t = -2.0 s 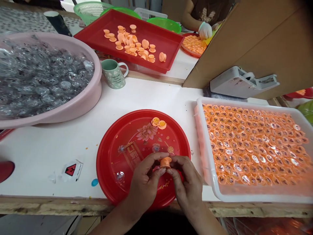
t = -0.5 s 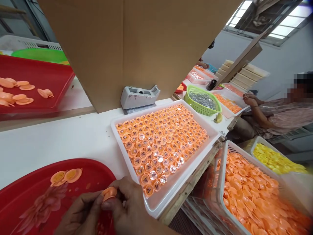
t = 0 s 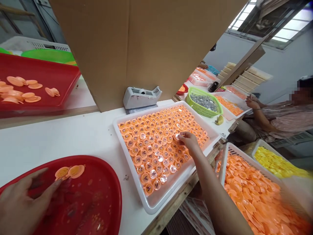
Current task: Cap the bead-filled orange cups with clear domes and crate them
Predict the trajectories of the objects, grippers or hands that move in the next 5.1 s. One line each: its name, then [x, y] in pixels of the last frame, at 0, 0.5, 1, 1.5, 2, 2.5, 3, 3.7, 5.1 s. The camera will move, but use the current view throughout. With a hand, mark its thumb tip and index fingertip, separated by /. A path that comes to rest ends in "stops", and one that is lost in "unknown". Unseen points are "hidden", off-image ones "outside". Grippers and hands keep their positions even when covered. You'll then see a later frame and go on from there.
bead-filled orange cup: [62, 173] [57, 180] outside outside outside outside outside outside [61, 220]
right hand: [177, 130]/[178, 134] [162, 151]/[161, 145] outside outside outside/[68, 232] outside/[62, 232] outside outside outside/[61, 228]

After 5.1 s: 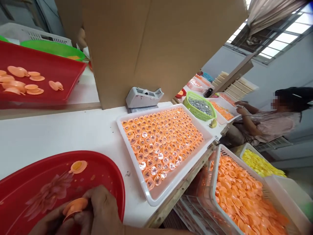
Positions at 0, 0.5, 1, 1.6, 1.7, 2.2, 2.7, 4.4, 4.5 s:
bead-filled orange cup: [78, 167] [78, 167] [78, 167] [33, 234] outside outside outside outside outside

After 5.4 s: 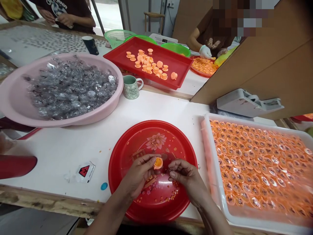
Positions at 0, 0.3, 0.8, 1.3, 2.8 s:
bead-filled orange cup: [158, 163] [162, 164] [162, 164] [161, 163] [176, 164]
clear plastic dome: [168, 170] [172, 168] [171, 170] [173, 167] [181, 161]
left hand: [158, 158]/[161, 156] [163, 159]/[164, 159] [164, 160]/[163, 157] [163, 160]/[162, 160] [176, 169]/[178, 161]
right hand: [169, 172]/[170, 168] [171, 171]/[173, 167] [171, 175]/[172, 167] [173, 171]/[176, 170] [176, 168]/[178, 170]

